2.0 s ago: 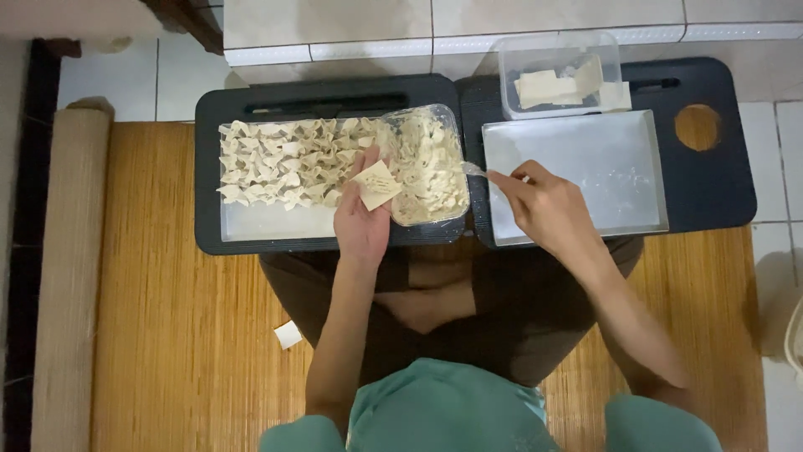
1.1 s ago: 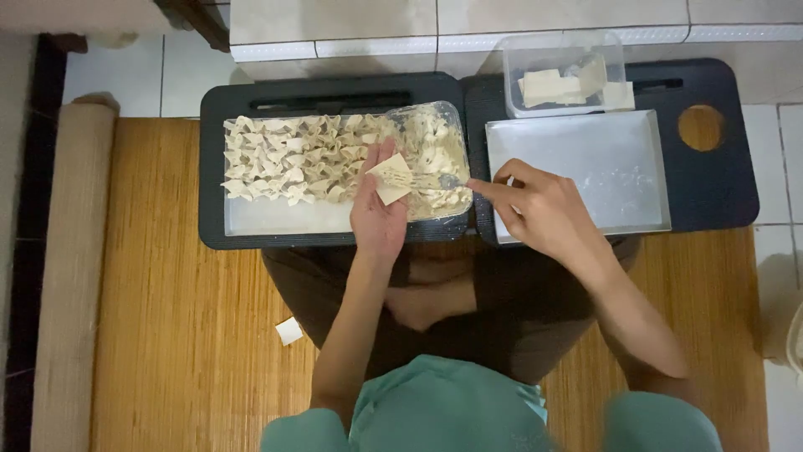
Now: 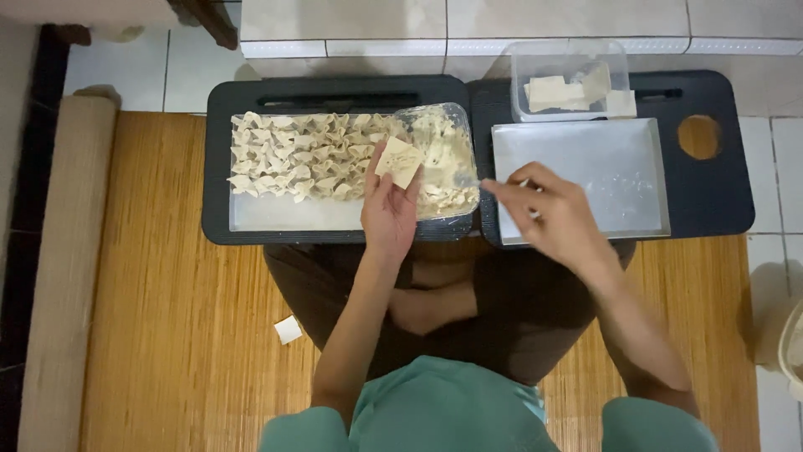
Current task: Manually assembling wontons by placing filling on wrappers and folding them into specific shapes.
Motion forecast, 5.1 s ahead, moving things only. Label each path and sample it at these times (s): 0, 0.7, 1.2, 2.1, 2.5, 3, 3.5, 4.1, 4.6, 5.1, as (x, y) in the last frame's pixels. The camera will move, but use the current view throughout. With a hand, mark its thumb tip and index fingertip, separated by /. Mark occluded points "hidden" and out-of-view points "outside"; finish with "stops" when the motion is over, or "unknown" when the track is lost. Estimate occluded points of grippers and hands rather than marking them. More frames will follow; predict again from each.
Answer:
metal fork: (486, 185) (485, 168) (465, 173) (482, 155) (474, 161) (473, 169) (478, 175) (472, 175) (466, 196) (477, 184)
wonton wrapper with filling: (399, 162) (410, 164) (402, 162) (387, 180) (394, 178) (394, 178) (390, 178) (403, 180) (405, 182) (397, 179)
left hand: (387, 171)/(382, 144) (405, 178)/(382, 145) (399, 179)/(376, 149) (384, 194)/(363, 166) (391, 193)/(371, 162) (390, 193)/(369, 162) (387, 194)/(366, 163) (397, 193)/(379, 159) (399, 197)/(382, 161) (394, 195)/(376, 160)
right hand: (505, 192)/(487, 186) (509, 181)/(488, 175) (493, 185)/(469, 177) (499, 167)/(487, 164) (485, 167)/(490, 172) (483, 174)/(484, 177) (493, 180)/(487, 179) (497, 188)/(478, 177) (494, 208)/(469, 200) (509, 199)/(485, 190)

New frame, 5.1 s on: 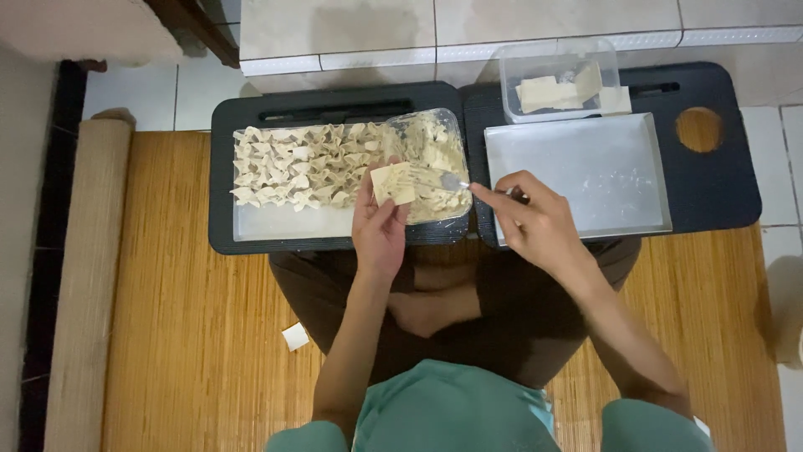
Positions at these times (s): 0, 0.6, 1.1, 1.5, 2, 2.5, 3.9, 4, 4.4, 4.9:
metal fork: (468, 186) (465, 187) (466, 186) (474, 183) (485, 185) (475, 190) hidden hidden hidden hidden
wonton wrapper with filling: (393, 185) (397, 181) (403, 181) (400, 177) (399, 178) (410, 188) (428, 197) (430, 200) (434, 205) (432, 210)
left hand: (391, 200)/(372, 167) (394, 197)/(376, 169) (401, 195)/(384, 165) (399, 192)/(380, 160) (396, 196)/(379, 166) (419, 208)/(384, 159) (438, 218)/(406, 173) (444, 222)/(407, 174) (451, 225)/(419, 176) (447, 223)/(417, 191)
right hand: (500, 199)/(476, 192) (501, 203)/(474, 194) (498, 202)/(474, 192) (502, 201)/(481, 189) (510, 204)/(488, 191) (477, 206)/(467, 193) (447, 201)/(443, 170) (450, 201)/(444, 172) (454, 210)/(451, 179) (461, 204)/(451, 184)

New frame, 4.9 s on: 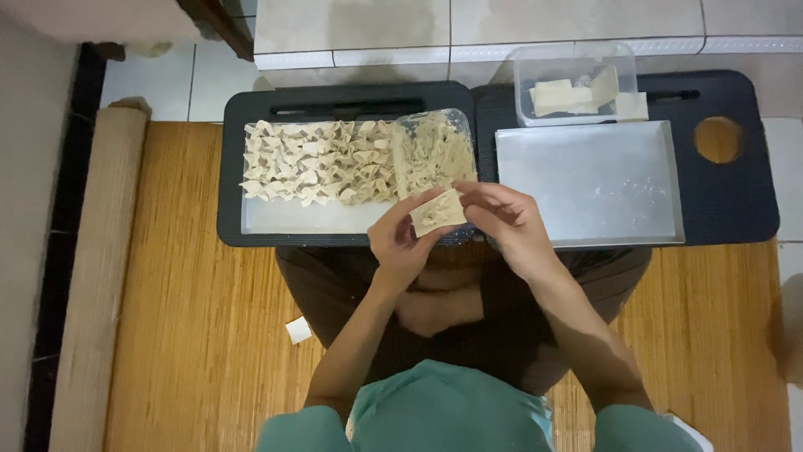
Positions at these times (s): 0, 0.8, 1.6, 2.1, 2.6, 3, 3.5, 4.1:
wonton wrapper with filling: (438, 212) (452, 212) (463, 219) (472, 213) (476, 217) (472, 217) (483, 219) (476, 209)
left hand: (452, 225)/(423, 192) (455, 220)/(449, 189) (469, 221)/(472, 195) (475, 218)/(474, 200) (477, 225)/(476, 208) (474, 227)/(475, 201) (474, 240)/(482, 217) (480, 229)/(475, 206)
right hand: (468, 207)/(459, 187) (474, 208)/(469, 194) (477, 218)/(476, 205) (484, 215)/(481, 202) (482, 227)/(476, 209) (472, 231)/(475, 212) (489, 209)/(487, 193) (480, 217)/(482, 207)

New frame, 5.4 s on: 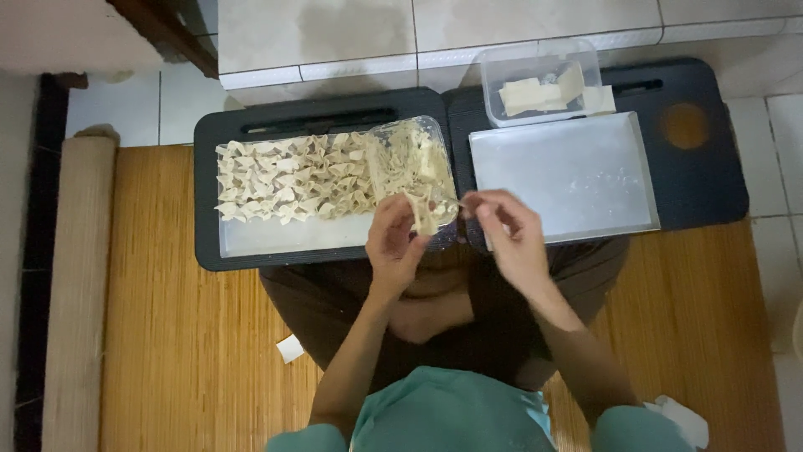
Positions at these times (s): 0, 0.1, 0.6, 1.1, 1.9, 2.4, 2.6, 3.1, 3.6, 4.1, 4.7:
wonton wrapper with filling: (422, 212) (412, 211) (405, 203) (422, 224) (427, 229) (423, 224) (422, 223) (429, 227) (434, 233) (430, 243) (415, 244)
left hand: (430, 234)/(409, 199) (423, 233)/(397, 197) (414, 228)/(373, 186) (443, 250)/(402, 196) (422, 244)/(400, 206) (415, 230)/(398, 203) (415, 228)/(401, 201) (416, 236)/(404, 208) (416, 251)/(404, 216) (440, 268)/(399, 216) (430, 256)/(385, 219)
right hand: (478, 205)/(469, 202) (502, 191)/(506, 177) (548, 184)/(543, 177) (442, 236)/(433, 228) (442, 231)/(441, 228) (436, 236)/(440, 227) (440, 229)/(439, 225) (438, 230)/(447, 229) (441, 236)/(453, 231) (441, 243)/(445, 246) (437, 247)/(436, 243)

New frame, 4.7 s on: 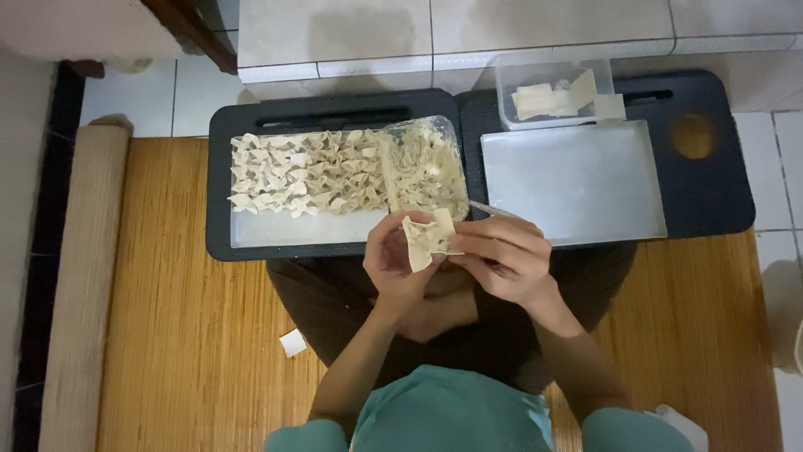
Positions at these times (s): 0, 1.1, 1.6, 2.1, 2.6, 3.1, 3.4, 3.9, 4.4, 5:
wonton wrapper with filling: (428, 239) (439, 230) (449, 238) (455, 238) (406, 234) (353, 251) (278, 233) (243, 211) (252, 220) (252, 220)
left hand: (442, 252)/(398, 213) (449, 239)/(429, 207) (441, 241)/(433, 225) (450, 238)/(442, 231) (400, 237)/(395, 229) (346, 254)/(340, 246) (274, 238)/(275, 235) (230, 219)/(239, 213) (250, 227)/(231, 217) (246, 226)/(246, 226)
right hand: (450, 241)/(449, 237) (445, 240)/(449, 220) (450, 248)/(456, 225) (449, 246)/(457, 233) (410, 241)/(409, 223) (361, 250)/(354, 234) (343, 270)/(332, 236) (351, 276)/(345, 263) (411, 295)/(401, 288) outside

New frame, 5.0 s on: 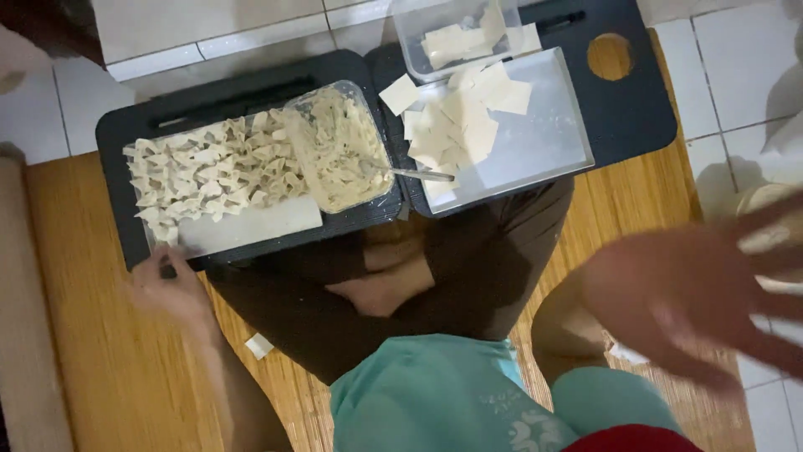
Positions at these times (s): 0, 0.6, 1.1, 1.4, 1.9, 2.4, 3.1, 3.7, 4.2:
plain square wonton wrapper: (400, 94) (400, 94) (400, 94) (400, 94) (402, 97) (397, 99) (447, 173) (436, 195) (420, 244)
plain square wonton wrapper: hidden hidden hidden hidden hidden hidden (491, 182) (438, 195) (420, 243)
left hand: (166, 246)/(167, 245) (170, 251)/(157, 260) (206, 239)/(196, 245) (250, 211)/(248, 209) (398, 128)/(395, 108) (386, 104)/(383, 97) (450, 178)/(442, 158) (432, 201)/(436, 186) (433, 244)/(437, 222)
right hand: (720, 266)/(776, 220) (539, 197)/(588, 182) (400, 242)/(401, 238) (392, 217)/(399, 204) (384, 212)/(389, 212) (382, 215)/(389, 228) (485, 187)/(502, 166) (439, 198)/(443, 171) (429, 244)/(424, 224)

